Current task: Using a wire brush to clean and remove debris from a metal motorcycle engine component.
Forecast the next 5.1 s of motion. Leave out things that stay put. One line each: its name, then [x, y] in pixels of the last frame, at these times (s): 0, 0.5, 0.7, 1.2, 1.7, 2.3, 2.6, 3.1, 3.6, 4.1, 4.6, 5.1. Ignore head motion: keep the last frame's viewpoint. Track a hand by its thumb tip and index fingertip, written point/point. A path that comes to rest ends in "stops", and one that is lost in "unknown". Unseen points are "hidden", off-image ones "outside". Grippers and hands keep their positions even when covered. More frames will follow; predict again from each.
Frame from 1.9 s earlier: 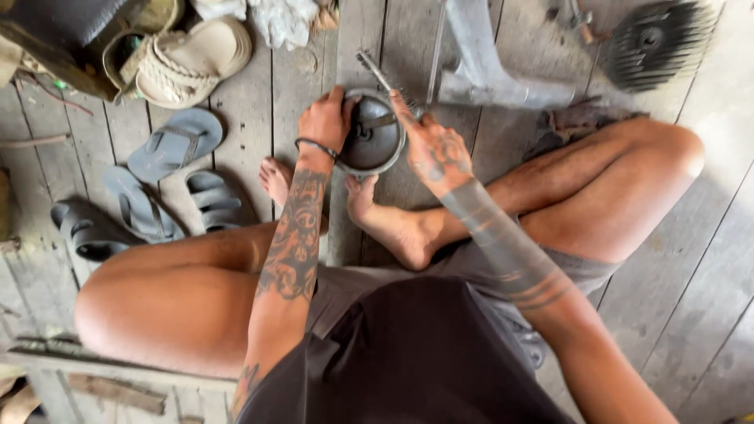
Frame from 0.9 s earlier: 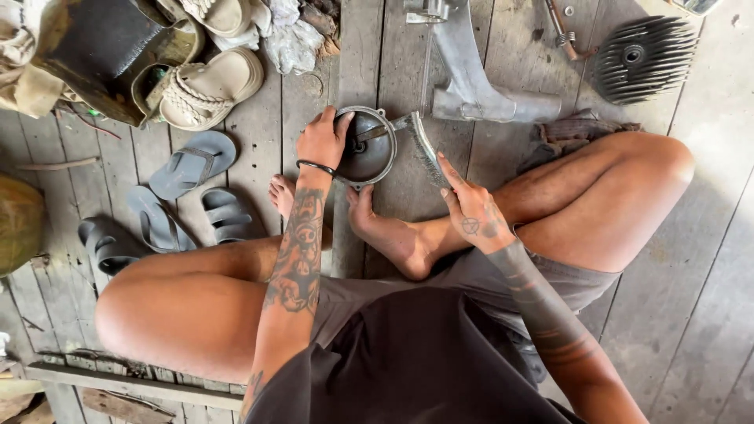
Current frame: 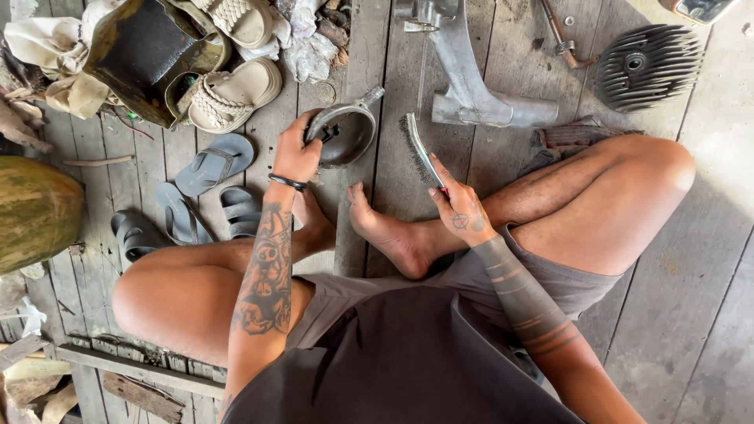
round metal engine cover: [341, 134] [362, 142] [367, 141] [355, 121] [362, 136] [381, 141] [384, 141] [387, 141] [379, 134] stops
wire brush: [422, 153] [420, 143] [423, 133] [432, 146] [438, 144] [432, 148] [410, 142] [415, 138] [382, 110] [390, 137] [375, 97] [388, 105]
left hand: [316, 140]/[323, 110] [343, 155]/[356, 125] [349, 158]/[362, 129] [332, 139]/[349, 114] [392, 164]/[410, 142] [373, 142]/[366, 99] [381, 138]/[367, 105] [379, 133]/[365, 112] [363, 115]/[370, 98] stops
right hand: [434, 192]/[431, 156] [434, 184]/[430, 152] [435, 177]/[428, 147] [446, 187]/[444, 155] [445, 185]/[446, 152] [439, 191]/[438, 159] [415, 186]/[419, 154] [418, 183]/[423, 149] [377, 166]/[390, 125] [400, 189]/[398, 154] [383, 156]/[384, 114] [391, 153]/[394, 115]

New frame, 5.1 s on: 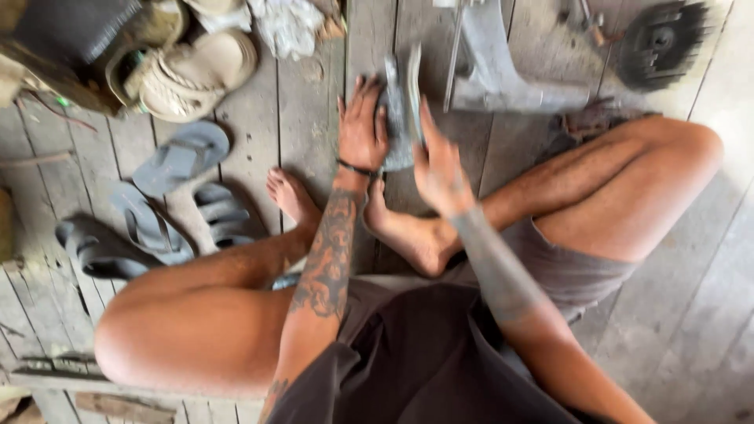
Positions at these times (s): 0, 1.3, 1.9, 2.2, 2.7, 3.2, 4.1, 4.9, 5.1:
wire brush: [415, 92] [425, 109] [418, 102] [419, 101] [411, 94] [415, 117] [431, 125] [441, 83] [446, 130]
right hand: [419, 149]/[422, 105] [429, 163]/[432, 114] [425, 153]/[426, 104] [417, 143]/[427, 102] [421, 138]/[423, 90] [416, 160]/[426, 127] [440, 169]/[443, 124] [443, 142]/[452, 101] [448, 171]/[457, 131]

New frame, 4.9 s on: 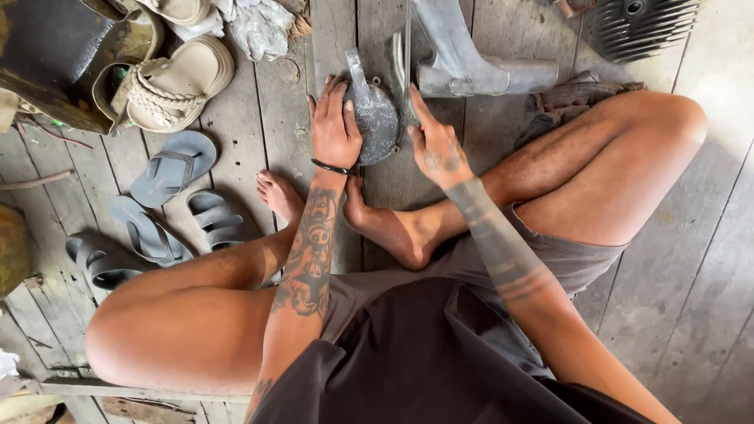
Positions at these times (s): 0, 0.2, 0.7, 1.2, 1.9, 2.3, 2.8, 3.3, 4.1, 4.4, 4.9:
wire brush: [402, 75] [413, 122] [412, 102] [406, 86] [388, 74] [377, 97] [378, 80] [386, 107] [380, 91] [385, 111] [381, 79]
right hand: [411, 134]/[415, 92] [420, 163]/[425, 122] [409, 153]/[421, 115] [404, 145]/[417, 105] [412, 135]/[403, 92] [400, 164]/[387, 118] [400, 148]/[391, 106] [405, 157]/[392, 109] [399, 149]/[391, 104] [405, 166]/[395, 124] [399, 139]/[394, 93]

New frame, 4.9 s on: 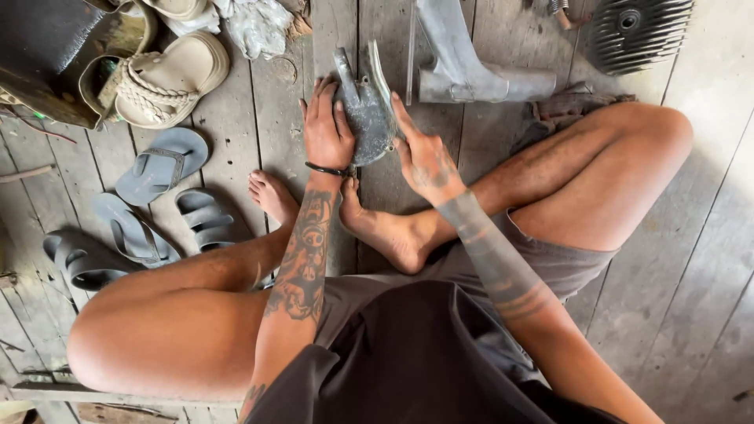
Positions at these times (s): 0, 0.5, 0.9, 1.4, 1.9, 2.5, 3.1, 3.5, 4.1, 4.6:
wire brush: [381, 81] [394, 105] [391, 75] [383, 108] [372, 58] [384, 97] [385, 121] [383, 95] [379, 93] [396, 103]
right hand: [398, 142]/[393, 95] [407, 159]/[406, 118] [404, 136]/[404, 96] [399, 157]/[395, 114] [394, 137]/[387, 89] [400, 153]/[394, 109] [396, 160]/[397, 118] [399, 156]/[394, 109] [395, 160]/[390, 113] [407, 164]/[406, 121]

